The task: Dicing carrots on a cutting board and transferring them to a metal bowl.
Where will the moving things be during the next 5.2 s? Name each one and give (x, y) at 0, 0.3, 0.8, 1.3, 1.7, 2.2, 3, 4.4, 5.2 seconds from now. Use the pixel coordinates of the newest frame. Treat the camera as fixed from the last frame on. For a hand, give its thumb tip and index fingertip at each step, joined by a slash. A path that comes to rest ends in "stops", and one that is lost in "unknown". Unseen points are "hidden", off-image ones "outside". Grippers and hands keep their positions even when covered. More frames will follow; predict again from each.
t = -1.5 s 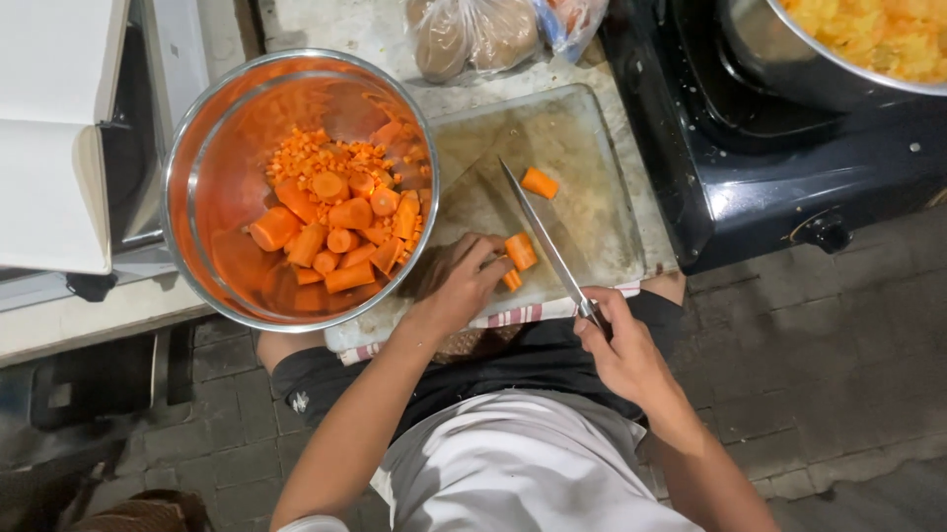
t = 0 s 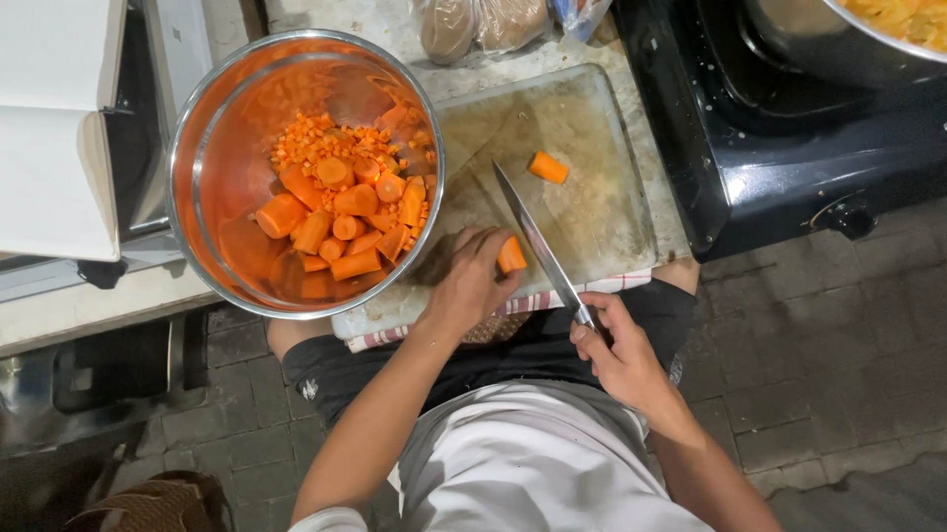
large kitchen knife: (550, 266) (564, 260) (562, 256) (555, 250) (549, 241) (549, 246) (542, 241) (530, 243) (528, 240)
orange carrot piece: (511, 254) (535, 245) (536, 244) (534, 246) (535, 247) (535, 249) (532, 248) (534, 242) (534, 239)
left hand: (519, 271)/(513, 234) (543, 263)/(530, 223) (543, 271)/(533, 239) (528, 261)/(538, 249) (522, 259)/(542, 248) (520, 260)/(540, 250) (520, 263)/(535, 254) stops
right hand: (584, 329)/(580, 303) (592, 322)/(587, 296) (595, 320)/(590, 291) (587, 316)/(586, 292) (575, 306)/(585, 300) (576, 300)/(587, 307) (567, 288)/(581, 301) (557, 285)/(573, 294) (559, 292)/(572, 296)

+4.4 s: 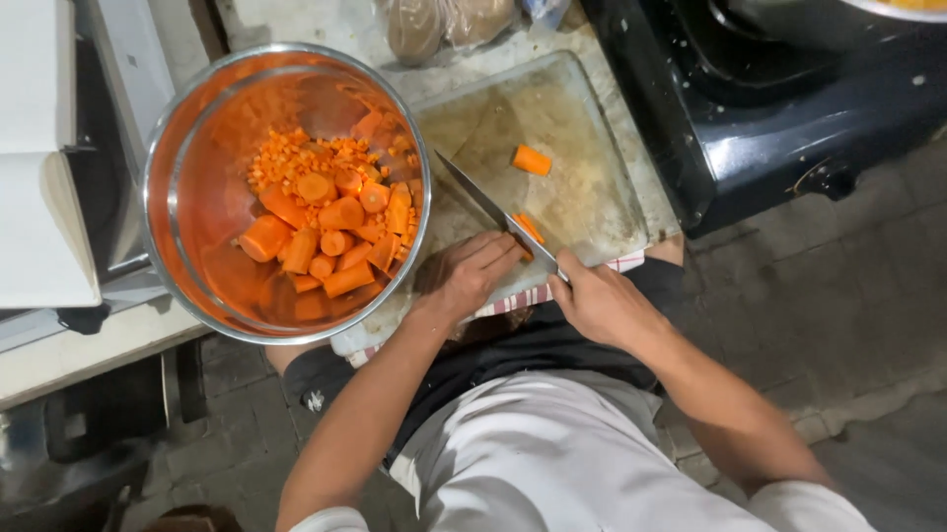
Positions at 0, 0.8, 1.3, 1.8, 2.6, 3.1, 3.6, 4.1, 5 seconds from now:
large kitchen knife: (521, 236) (519, 234) (576, 217) (565, 244) (556, 250) (554, 249) (553, 242) (551, 237) (534, 218)
left hand: (514, 260)/(526, 249) (513, 258)/(524, 249) (518, 244)/(541, 216) (536, 260)/(530, 221) (524, 265)/(512, 239) (530, 258)/(513, 231) (527, 262)/(511, 240) (540, 256)/(532, 233) (535, 244)/(539, 235)
right hand: (553, 276)/(569, 284) (555, 282)/(568, 285) (604, 270)/(616, 290) (588, 305)/(602, 313) (576, 315)/(588, 319) (574, 313)/(586, 317) (576, 313)/(589, 316) (575, 307)/(590, 311) (561, 280)/(572, 279)

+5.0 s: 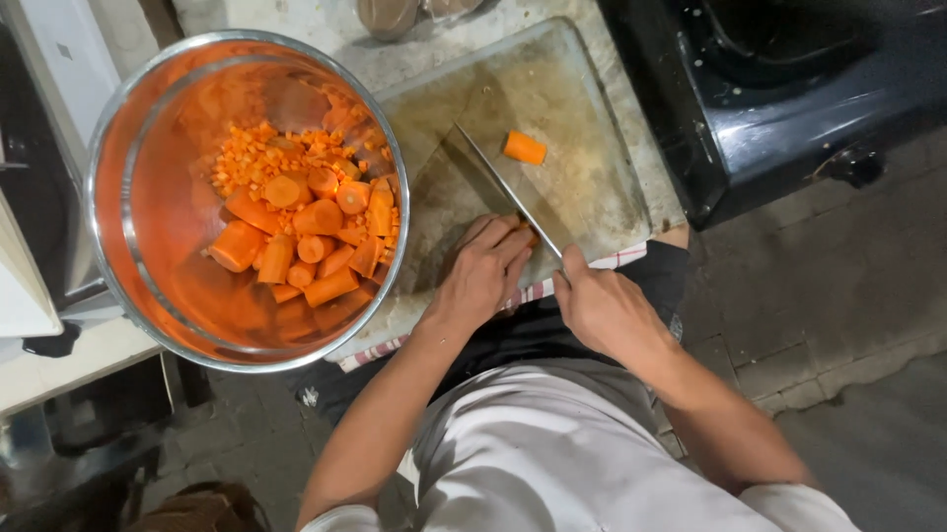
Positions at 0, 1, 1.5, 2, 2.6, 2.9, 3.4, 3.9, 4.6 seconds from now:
large kitchen knife: (528, 216) (510, 205) (512, 214) (502, 200) (499, 206) (501, 214) (494, 208) (500, 217) (498, 222)
left hand: (530, 246)/(535, 236) (525, 252)/(527, 242) (516, 252)/(513, 247) stops
right hand: (559, 284)/(571, 280) (534, 261)/(553, 262) (541, 273)/(557, 277) (535, 248)/(549, 248) (519, 259)/(540, 256) (527, 263)/(546, 263) (517, 263)/(537, 259) (526, 275)/(544, 272) (533, 276)/(547, 271)

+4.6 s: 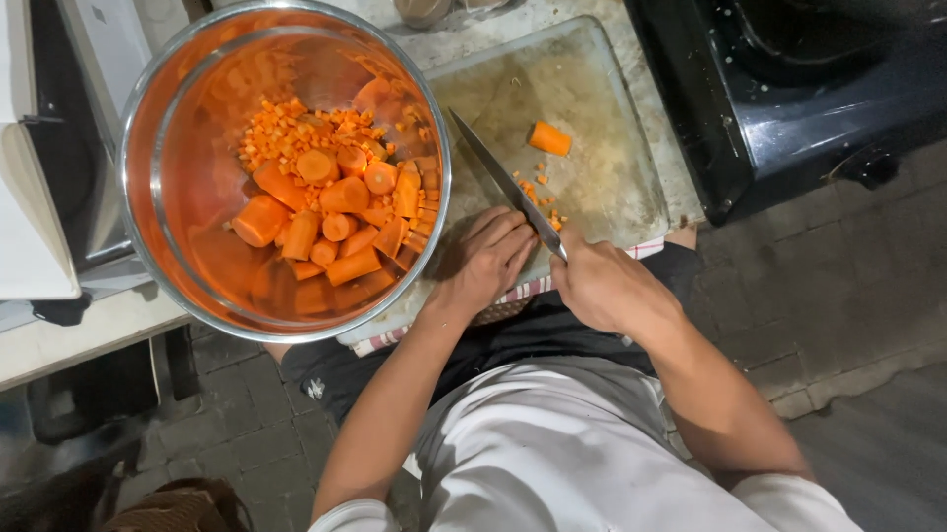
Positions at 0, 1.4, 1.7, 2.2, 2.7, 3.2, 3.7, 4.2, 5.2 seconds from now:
large kitchen knife: (525, 207) (555, 219) (621, 261) (664, 270) (582, 274) (547, 264) (552, 274) (402, 344) (673, 229)
orange carrot piece: (542, 205) (569, 217) (553, 204) (538, 207) (549, 219) (538, 188) (557, 168) (260, 87) (310, 132)
orange carrot piece: (550, 139) (550, 139) (550, 139) (550, 139) (550, 139) (550, 139) (550, 139) (550, 139) (544, 210)
left hand: (536, 238)/(535, 233) (603, 293)/(622, 234) (583, 262)/(593, 204) (561, 222)/(528, 165) (582, 208)/(558, 167) (550, 189)/(538, 155) (572, 186)/(562, 146) (185, 78)/(197, 38) (516, 157)/(533, 134)
right hand: (559, 261)/(570, 259) (603, 292)/(613, 261) (663, 322)/(674, 296) (705, 327)/(683, 318) (609, 326)/(581, 320) (553, 316)/(536, 311) (548, 339)/(525, 334) (463, 436)/(467, 433) (689, 304)/(679, 292)

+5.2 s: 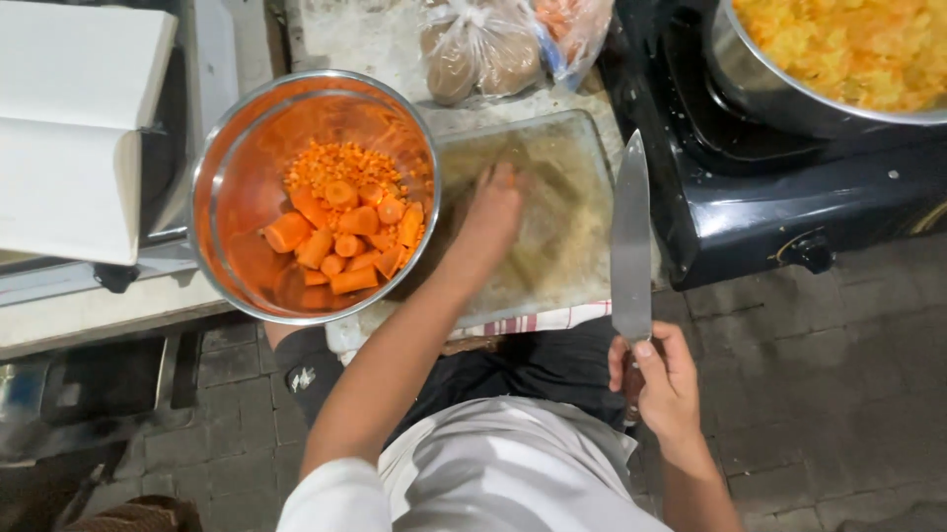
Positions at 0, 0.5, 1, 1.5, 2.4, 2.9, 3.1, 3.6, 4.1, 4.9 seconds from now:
large kitchen knife: (632, 278) (575, 263) (545, 274) (542, 271) (519, 243) (523, 248) (518, 247) (518, 246) (503, 238) (575, 249)
orange carrot piece: (528, 253) (525, 272) (528, 267) (530, 267) (528, 271) (525, 272) (524, 273) (524, 274) (525, 266) (525, 254)
left hand: (506, 205)/(522, 188) (529, 270)/(544, 272) (517, 281)/(529, 269) (509, 276)/(527, 266) (515, 280)/(528, 270) (513, 282)/(523, 271) (513, 280)/(525, 270) (511, 278)/(523, 267) (507, 276)/(520, 268) (520, 263)/(524, 224)
right hand: (641, 345)/(635, 335) (601, 315)/(602, 293) (568, 321)/(566, 290) (570, 325)/(568, 294) (545, 290)/(558, 299) (552, 291)/(564, 304) (546, 295)/(558, 303) (548, 281)/(556, 286) (525, 278)/(541, 285) (597, 300)/(606, 296)

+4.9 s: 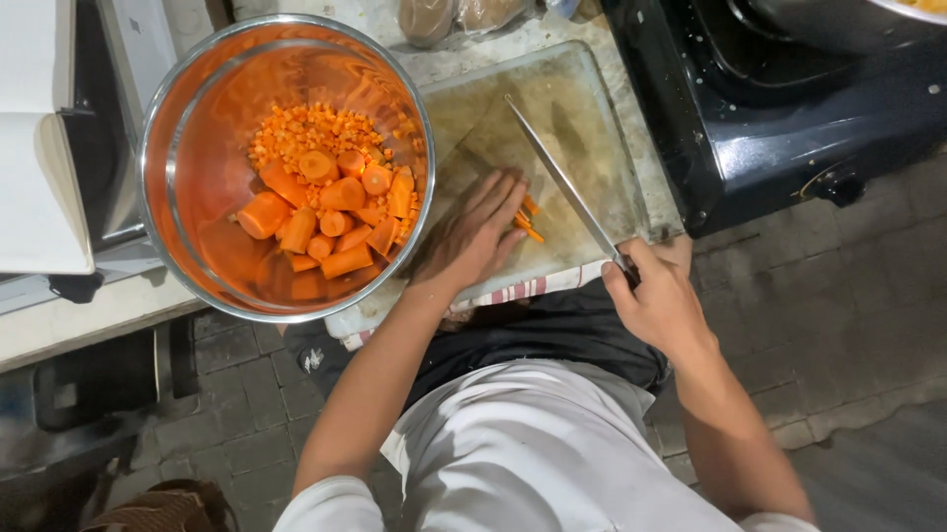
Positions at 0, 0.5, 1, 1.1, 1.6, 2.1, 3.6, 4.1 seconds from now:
large kitchen knife: (582, 208) (574, 223) (559, 228) (558, 221) (543, 216) (551, 214) (510, 186) (503, 187)
left hand: (523, 228)/(524, 185) (530, 240)/(525, 209) (524, 242)/(510, 218) (530, 239)/(516, 214) (517, 234)/(516, 222) (529, 232)/(528, 223) (510, 232)/(516, 232) (512, 230)/(520, 230)
right hand: (609, 262)/(617, 256) (594, 276)/(601, 274) (576, 280)/(584, 277) (579, 280)/(587, 275) (577, 273)/(587, 251) (581, 269)/(584, 252) (530, 230)/(552, 234) (527, 240)/(544, 243)

